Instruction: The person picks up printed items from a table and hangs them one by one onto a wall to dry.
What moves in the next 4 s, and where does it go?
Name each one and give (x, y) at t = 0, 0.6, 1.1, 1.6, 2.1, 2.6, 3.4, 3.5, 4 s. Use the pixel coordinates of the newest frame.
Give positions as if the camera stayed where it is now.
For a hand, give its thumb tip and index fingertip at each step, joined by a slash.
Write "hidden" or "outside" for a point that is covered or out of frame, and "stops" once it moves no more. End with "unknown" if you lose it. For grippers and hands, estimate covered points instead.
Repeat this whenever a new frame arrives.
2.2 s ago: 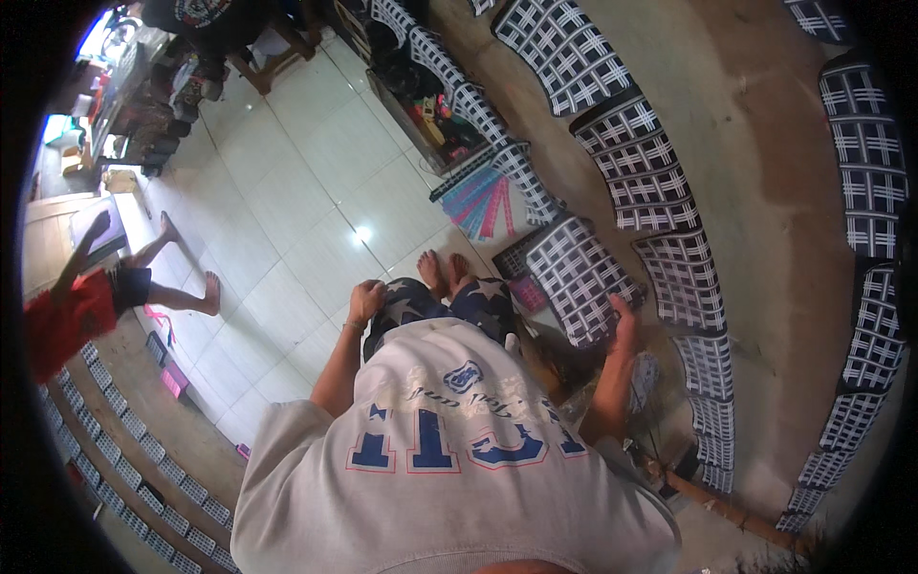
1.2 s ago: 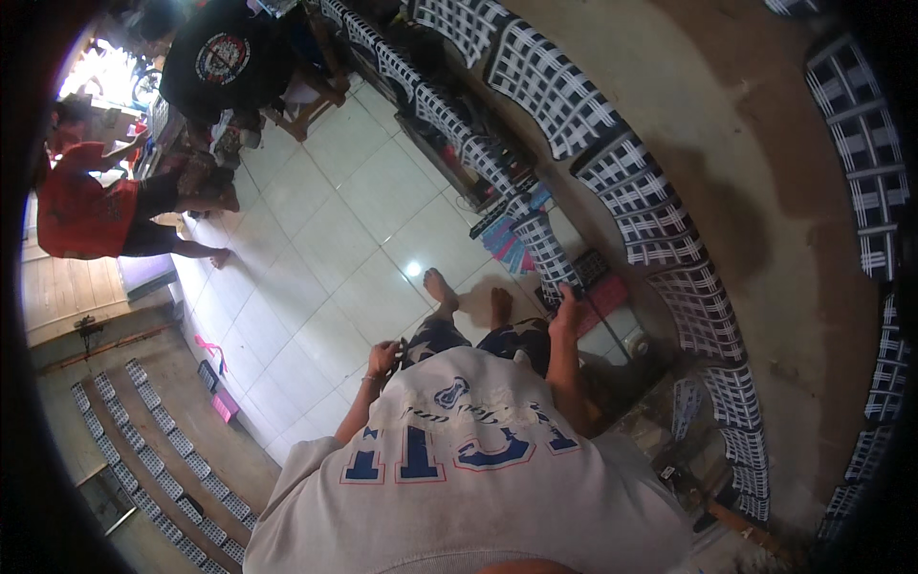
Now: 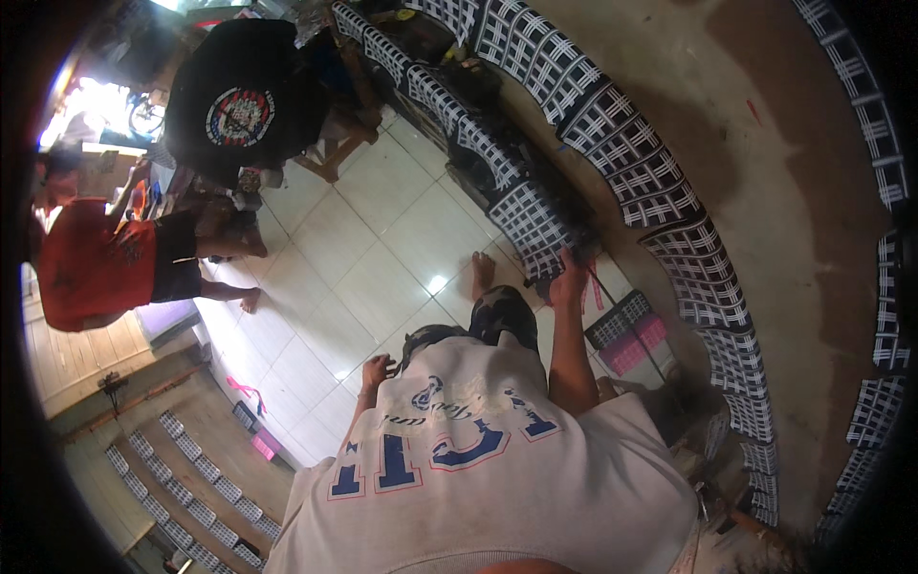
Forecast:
stack of black-and-white plaid fabric panels: (534, 232) (543, 242) (491, 167) (502, 176) (489, 144) (442, 127) (450, 120) (437, 118) (421, 86)
left hand: (385, 355)/(387, 356) (369, 303)/(372, 303) (320, 254)/(326, 256) (315, 257)/(319, 254) (341, 204)/(348, 207) (399, 95)/(402, 99) (417, 104)/(420, 105) (410, 105)/(415, 103) (408, 61)/(414, 77)
right hand: (563, 253)/(572, 243) (578, 252)/(581, 248) (529, 190)/(531, 189) (519, 201)/(529, 200) (529, 137)/(538, 138) (456, 148)/(471, 145) (446, 140)/(461, 142) (448, 137)/(466, 135) (444, 92)/(443, 94)

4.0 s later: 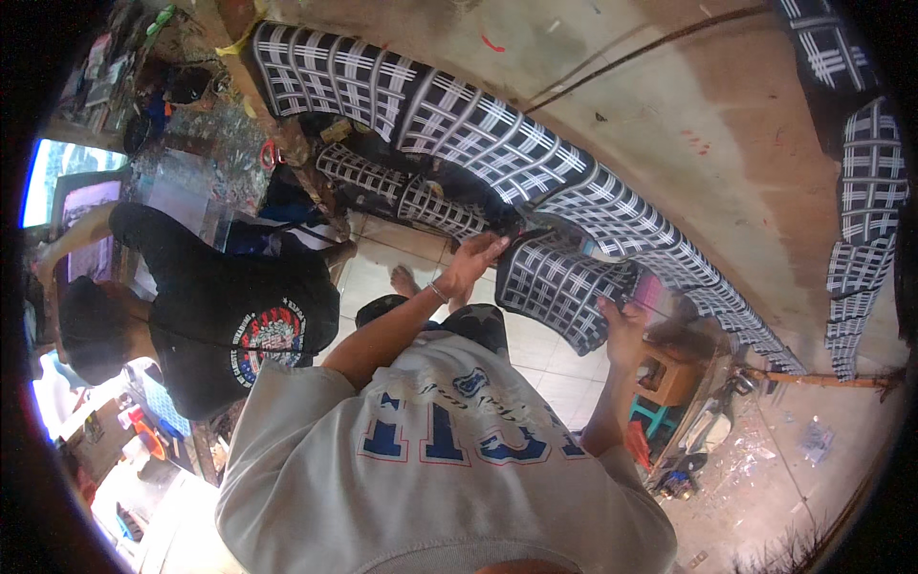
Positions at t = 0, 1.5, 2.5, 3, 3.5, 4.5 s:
stack of black-and-white plaid fabric panels: (559, 288) (405, 206) (423, 261) (569, 403) (599, 446) (716, 426)
left hand: (505, 245)/(502, 251) (372, 196)/(348, 181) (360, 235)/(372, 217) (573, 376)/(573, 365) (620, 425)/(618, 423) (723, 413)/(719, 412)
right hand: (602, 302)/(600, 303) (430, 235)/(433, 215) (452, 289)/(456, 277) (585, 422)/(579, 405) (603, 465)/(602, 458) (711, 440)/(711, 435)

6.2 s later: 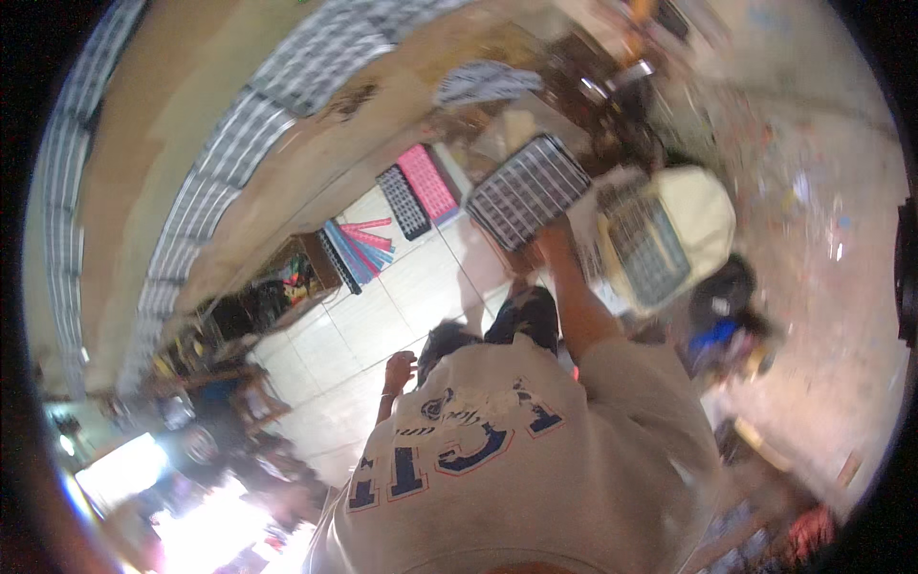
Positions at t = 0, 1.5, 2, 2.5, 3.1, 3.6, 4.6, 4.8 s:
left hand: (410, 358)/(414, 355) (359, 448)/(365, 442) (354, 486)/(358, 483) (335, 500)/(338, 498) (311, 513)/(314, 510) (315, 515)/(319, 512) (314, 511)/(316, 508) (311, 504)/(314, 502)
right hand: (535, 233)/(537, 233) (262, 389)/(266, 387) (284, 423)/(286, 421) (273, 449)/(277, 447) (270, 481)/(272, 480) (266, 473)/(268, 472) stops

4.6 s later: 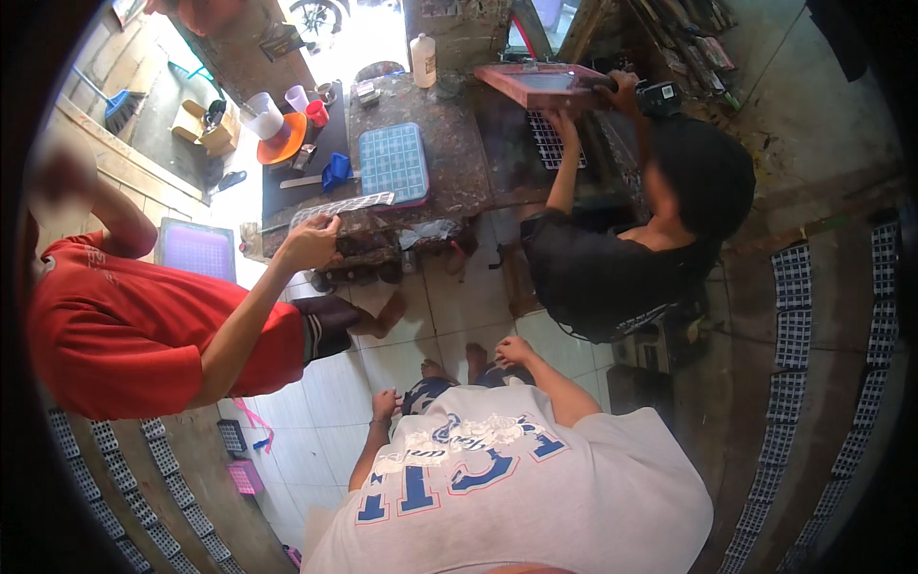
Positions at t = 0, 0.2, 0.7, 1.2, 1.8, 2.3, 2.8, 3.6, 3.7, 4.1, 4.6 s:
left hand: (393, 388)/(398, 392) (407, 387)/(408, 387) (418, 396)/(420, 400) (413, 408)/(419, 411) (391, 369)/(391, 371) (437, 312)/(433, 308) (566, 417)/(566, 411) (790, 449)/(800, 443) stops
right hand: (497, 348)/(496, 348) (505, 346)/(505, 348) (515, 334)/(513, 339) (461, 328)/(465, 334) (479, 345)/(477, 343) (533, 460)/(529, 462) (506, 540)/(503, 538) (551, 557)/(549, 552) (558, 552)/(557, 549) (592, 529)/(589, 524) (607, 526)/(604, 522)

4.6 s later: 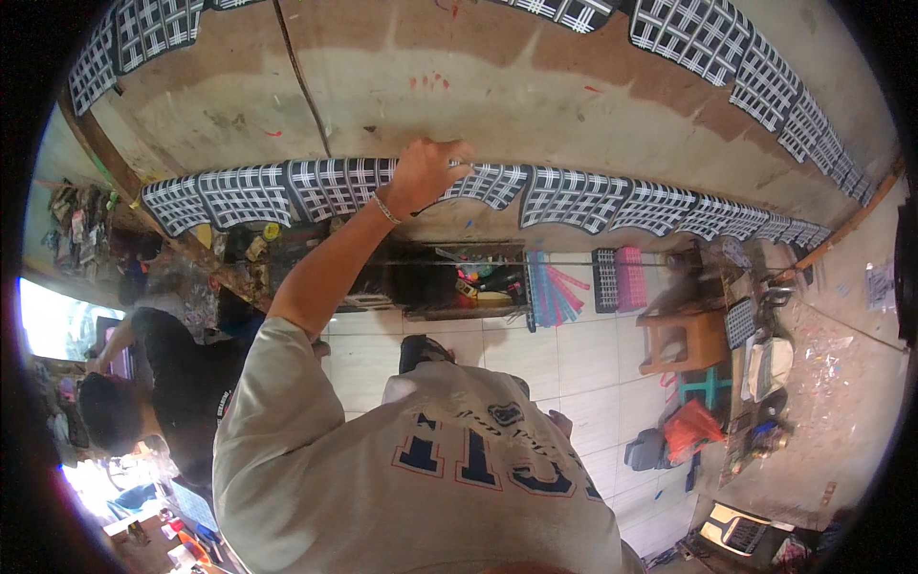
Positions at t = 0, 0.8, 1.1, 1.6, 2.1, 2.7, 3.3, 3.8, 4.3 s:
left hand: (470, 169)/(465, 159) (460, 168)/(462, 165) (456, 165)/(463, 162) (456, 165)/(461, 165) (439, 174)/(432, 174) (617, 185)/(613, 163) (820, 258)/(820, 249) (815, 227)/(820, 216) (815, 222)/(816, 219)
right hand: (553, 412)/(549, 410) (540, 415)/(539, 410) (544, 410)/(542, 407) (551, 404)/(548, 402) (552, 403)/(543, 401) (578, 443)/(573, 442) (638, 446)/(634, 442) (659, 413)/(656, 410) (694, 396)/(690, 394)

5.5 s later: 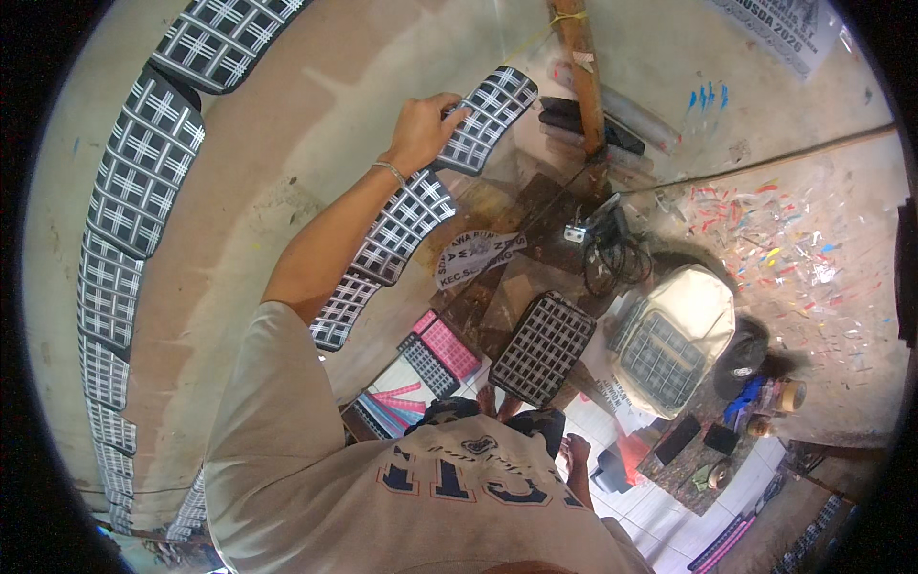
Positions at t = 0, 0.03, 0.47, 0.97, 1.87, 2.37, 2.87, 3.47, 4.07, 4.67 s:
black-and-white plaid fabric panels: (486, 118) (487, 118) (480, 121) (483, 118) (477, 125) (454, 170) (352, 287) (241, 422) (224, 432) (213, 473)
left hand: (469, 112)/(459, 104) (467, 111)/(459, 104) (460, 109)/(457, 109) (462, 118)/(450, 101) (351, 187)/(337, 163) (276, 414)/(275, 407) (342, 481)/(343, 477) (339, 572)/(338, 569) outside (291, 568)/(291, 564)
right hand: (570, 436)/(567, 435) (570, 435)/(567, 435) (569, 436)/(566, 435) (570, 434)/(568, 434) (563, 100)/(563, 90) (474, 135)/(469, 119) (362, 259)/(367, 233) (241, 408)/(240, 394) (225, 424)/(231, 410) (214, 467)/(214, 457)

